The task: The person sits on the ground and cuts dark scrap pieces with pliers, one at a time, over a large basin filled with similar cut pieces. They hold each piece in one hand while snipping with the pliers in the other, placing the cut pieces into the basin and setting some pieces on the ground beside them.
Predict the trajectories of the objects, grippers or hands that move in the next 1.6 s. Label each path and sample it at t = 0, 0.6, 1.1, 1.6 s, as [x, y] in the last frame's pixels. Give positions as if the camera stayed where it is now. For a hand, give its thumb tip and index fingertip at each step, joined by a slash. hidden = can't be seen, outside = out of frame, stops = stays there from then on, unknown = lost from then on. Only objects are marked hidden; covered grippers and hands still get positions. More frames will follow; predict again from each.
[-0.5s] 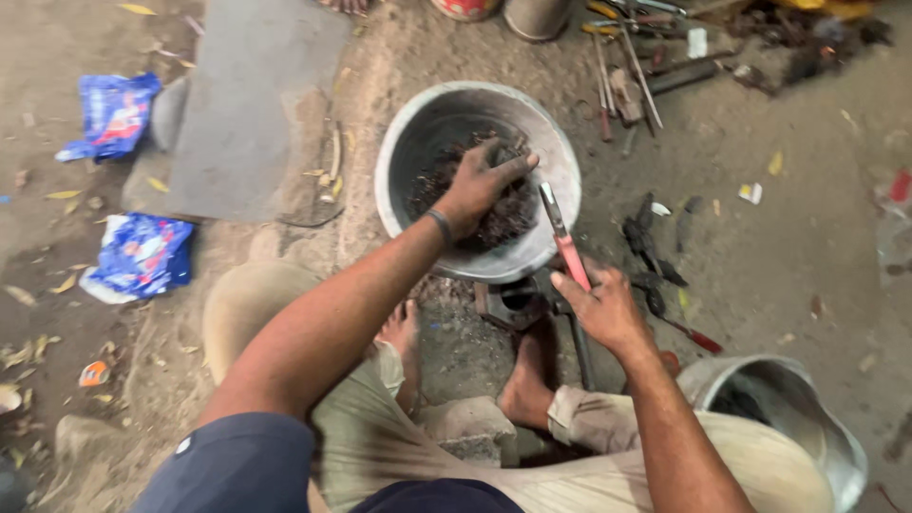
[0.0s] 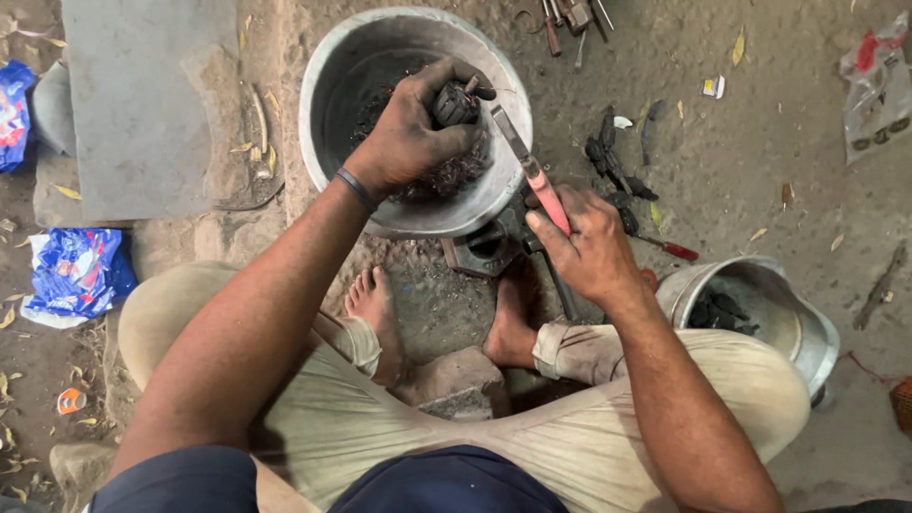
red-handled pliers: [533, 171] [525, 181] [507, 198] [509, 175]
dark scrap piece with copper wire: [455, 104] [461, 125] [453, 121] [455, 114]
left hand: [475, 138]/[483, 96] [468, 149]/[475, 104] [487, 153]/[484, 107] [463, 138]/[466, 93]
right hand: [535, 218]/[541, 189] [525, 222]/[538, 193] [519, 238]/[509, 255] [511, 225]/[517, 207]

